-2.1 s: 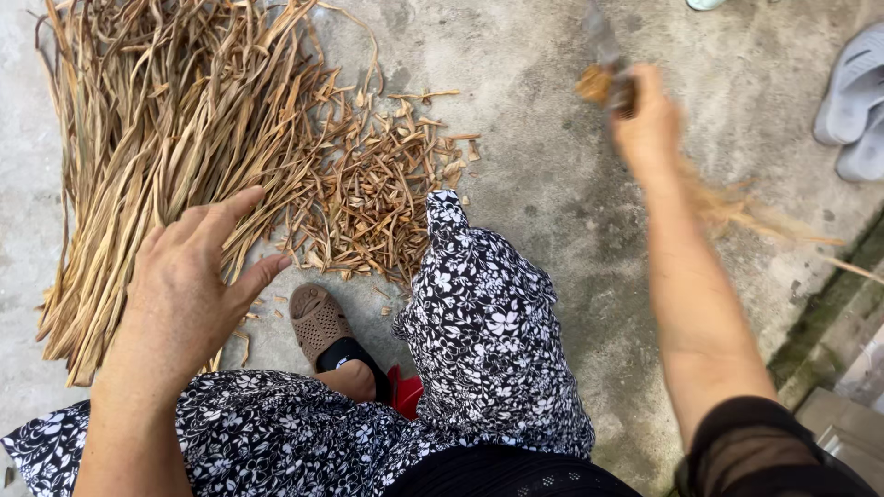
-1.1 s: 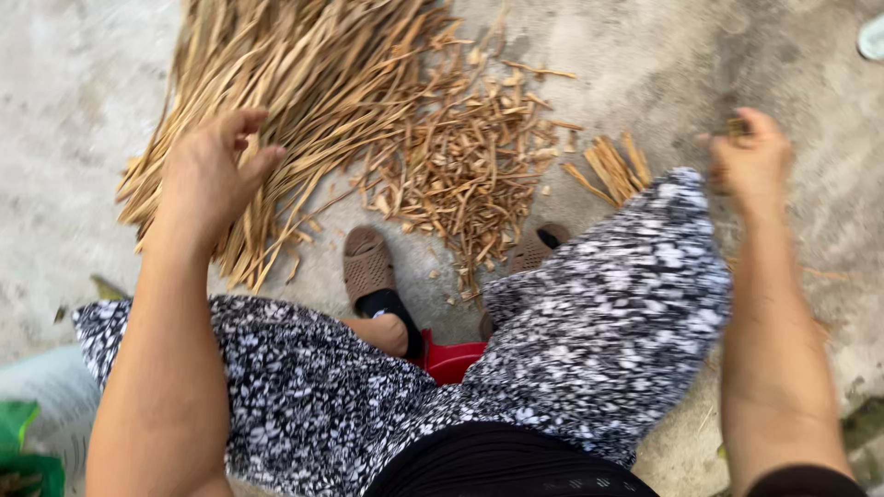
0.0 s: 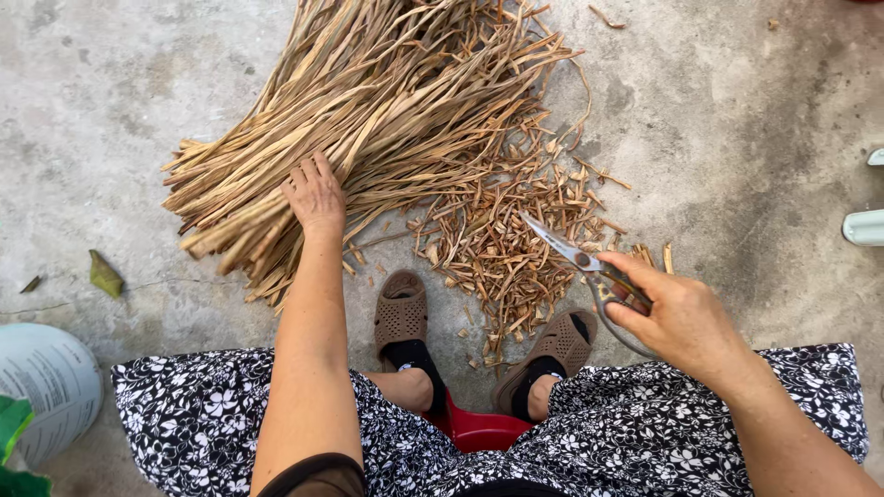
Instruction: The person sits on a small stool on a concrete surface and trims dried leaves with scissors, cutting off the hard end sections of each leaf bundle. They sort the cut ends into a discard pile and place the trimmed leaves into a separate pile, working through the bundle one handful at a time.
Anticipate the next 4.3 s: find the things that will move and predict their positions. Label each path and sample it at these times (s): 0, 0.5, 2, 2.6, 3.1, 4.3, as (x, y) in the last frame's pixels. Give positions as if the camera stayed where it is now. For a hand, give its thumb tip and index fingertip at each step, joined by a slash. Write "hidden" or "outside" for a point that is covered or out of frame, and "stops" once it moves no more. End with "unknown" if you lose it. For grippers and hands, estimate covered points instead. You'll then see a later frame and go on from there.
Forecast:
large metal scissors: (587, 262) (587, 251) (598, 217) (595, 159) (647, 168) (725, 156)
handful of long dried leaves: (283, 204) (296, 177) (138, 103) (488, 175) (578, 186) (523, 238)
left hand: (340, 160)/(308, 126) (337, 153)/(315, 133) outside (379, 92)/(412, 103) (531, 214)/(509, 263) (529, 226)/(536, 232)
right hand: (605, 309)/(604, 256) (605, 296)/(602, 244) (611, 262)/(617, 212) (537, 247)/(561, 155) (570, 186)/(583, 153) (628, 229)/(664, 150)

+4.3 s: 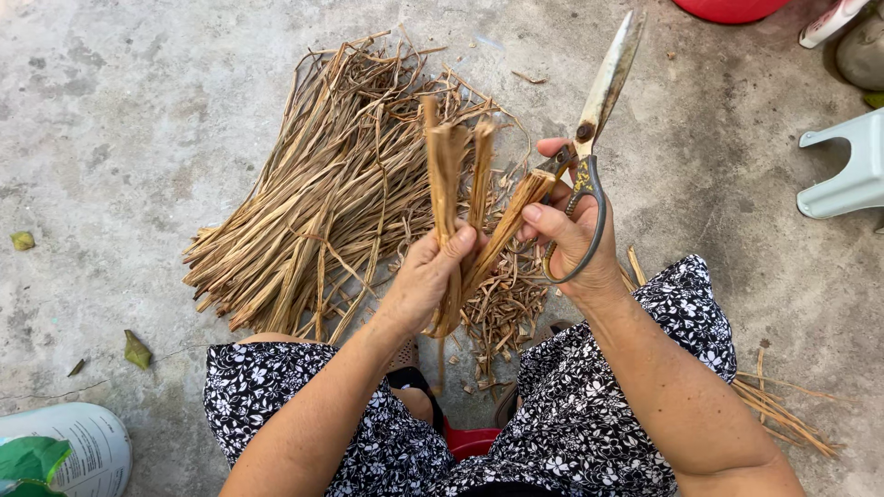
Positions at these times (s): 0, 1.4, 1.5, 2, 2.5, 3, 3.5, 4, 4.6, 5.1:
large metal scissors: (584, 142) (486, 219) (487, 220) (492, 226) (522, 204) (552, 193) (567, 207) (591, 181) (502, 220) (500, 228)
handful of long dried leaves: (459, 242) (429, 231) (431, 231) (435, 237) (444, 241) (481, 243) (489, 244) (459, 246) (439, 234) (447, 239)
left hand: (464, 232)/(478, 240) (463, 234)/(460, 222) (466, 235)/(463, 223) (469, 236)/(464, 230) (480, 249)/(482, 242) (503, 268)/(508, 259) (512, 277)/(499, 236) (480, 251)/(492, 245) (459, 232)/(462, 218) (471, 239)/(473, 224)
right hand: (529, 213)/(545, 150) (454, 286)/(490, 196) (453, 286)/(492, 198) (467, 274)/(487, 209) (485, 247)/(502, 207) (506, 231)/(524, 190) (515, 238)/(537, 194) (546, 227)/(543, 180) (473, 263)/(499, 197) (466, 263)/(487, 210)

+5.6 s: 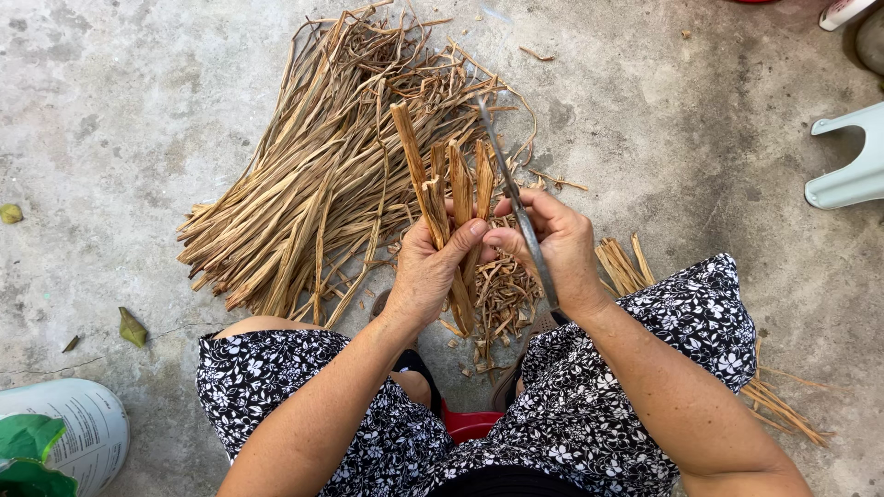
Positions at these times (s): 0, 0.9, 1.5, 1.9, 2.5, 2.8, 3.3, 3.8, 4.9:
large metal scissors: (514, 196) (563, 177) (538, 202) (503, 214) (501, 223) (503, 207) (570, 216) (566, 192) (510, 209)
handful of long dried leaves: (452, 224) (472, 227) (450, 221) (441, 217) (442, 217) (446, 220) (467, 228) (485, 230) (444, 219)
left hand: (473, 222)/(476, 213) (502, 243)/(489, 198) (477, 228)/(480, 215) (466, 223)/(468, 210) (471, 221)/(472, 215) (475, 226)/(477, 220) (495, 230)/(497, 221) (509, 253)/(499, 197) (465, 218)/(470, 206)
right hand: (488, 235)/(498, 208) (513, 217)/(533, 175) (495, 230)/(514, 178) (467, 259)/(495, 195) (466, 258)/(482, 209) (475, 242)/(488, 217) (516, 233)/(533, 198) (513, 217)/(533, 179) (471, 246)/(504, 191)

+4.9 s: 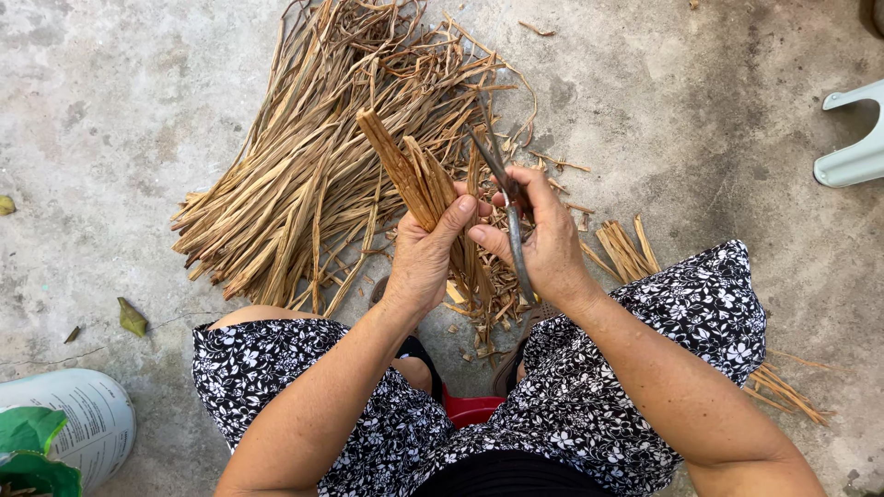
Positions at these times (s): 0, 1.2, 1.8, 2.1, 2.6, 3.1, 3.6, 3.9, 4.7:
large metal scissors: (510, 193) (539, 217) (538, 178) (555, 170) (507, 204) (527, 188) (495, 200) (513, 191) (493, 208)
handful of long dried leaves: (442, 204) (469, 211) (490, 209) (464, 211) (450, 208) (431, 199) stops
left hand: (463, 203)/(469, 191) (491, 225)/(498, 197) (515, 246)/(487, 176) (484, 211)/(479, 177) (490, 218)/(479, 201) (453, 199)/(459, 186) (463, 205)/(468, 191) (452, 201)/(460, 184) (452, 202)/(461, 196)
right hand: (470, 232)/(503, 174) (495, 227)/(506, 196) (495, 209)/(514, 172) (511, 209)/(520, 158) (482, 229)/(496, 186) (486, 223)/(505, 167) (460, 244)/(493, 181) (474, 233)/(492, 179) (454, 254)/(485, 187)

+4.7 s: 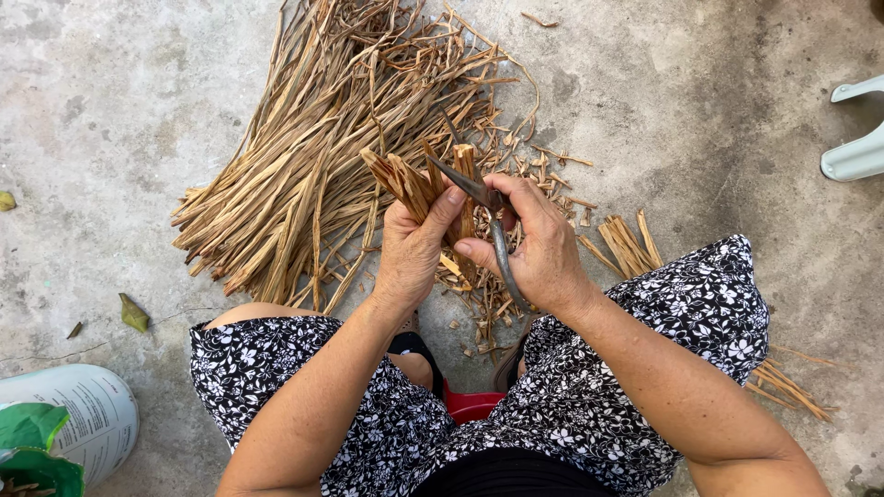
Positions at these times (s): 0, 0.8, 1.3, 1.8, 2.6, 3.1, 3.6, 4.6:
large metal scissors: (493, 203) (541, 173) (549, 174) (561, 184) (514, 157) (625, 171) (619, 206) (564, 281)
handful of long dried leaves: (431, 200) (445, 198) (468, 197) (465, 206) (471, 149) (590, 141) (524, 227) (404, 149)
left hand: (452, 197)/(461, 191) (473, 195)/(480, 182) (480, 216)/(470, 190) (483, 229)/(483, 191) (501, 162)/(489, 116) (516, 210)/(489, 114) (453, 108)/(467, 119) (406, 45)/(446, 53)
right hand: (454, 250)/(485, 182) (495, 206)/(511, 168) (518, 206)/(531, 150) (529, 219)/(536, 160) (486, 233)/(514, 139) (563, 150)/(613, 114) (619, 238)/(560, 208) (540, 305)/(523, 258)

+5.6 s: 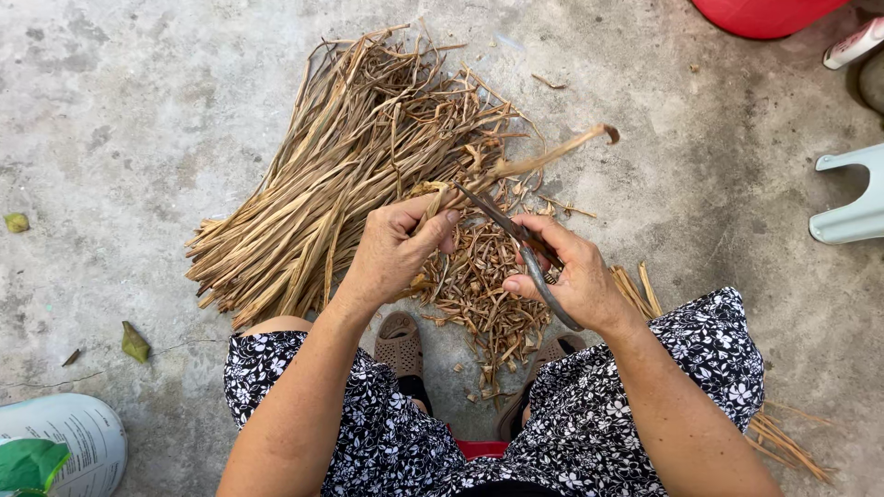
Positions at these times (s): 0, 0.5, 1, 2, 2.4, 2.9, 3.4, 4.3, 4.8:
large metal scissors: (522, 237) (520, 244) (545, 230) (538, 218) (486, 268) (510, 216) (533, 212) (516, 264) (723, 232)
handful of long dried leaves: (435, 207) (451, 213) (427, 212) (370, 230) (351, 228) (385, 251) (389, 249) (487, 193) (606, 234)
left hand: (450, 216)/(463, 213) (461, 223)/(455, 246) (438, 211)/(456, 208) (375, 206)/(407, 200) (342, 198)/(383, 188) (382, 229)/(420, 229) (385, 234)/(416, 234) (496, 200)/(506, 174) (526, 300)/(532, 279)
right hand: (504, 286)/(514, 223) (503, 288)/(519, 231) (524, 265)/(530, 240) (531, 242)/(517, 237) (496, 279)/(466, 286) (496, 247)/(484, 229) (520, 244)/(511, 231) (464, 258)/(486, 216) (713, 185)/(730, 169)

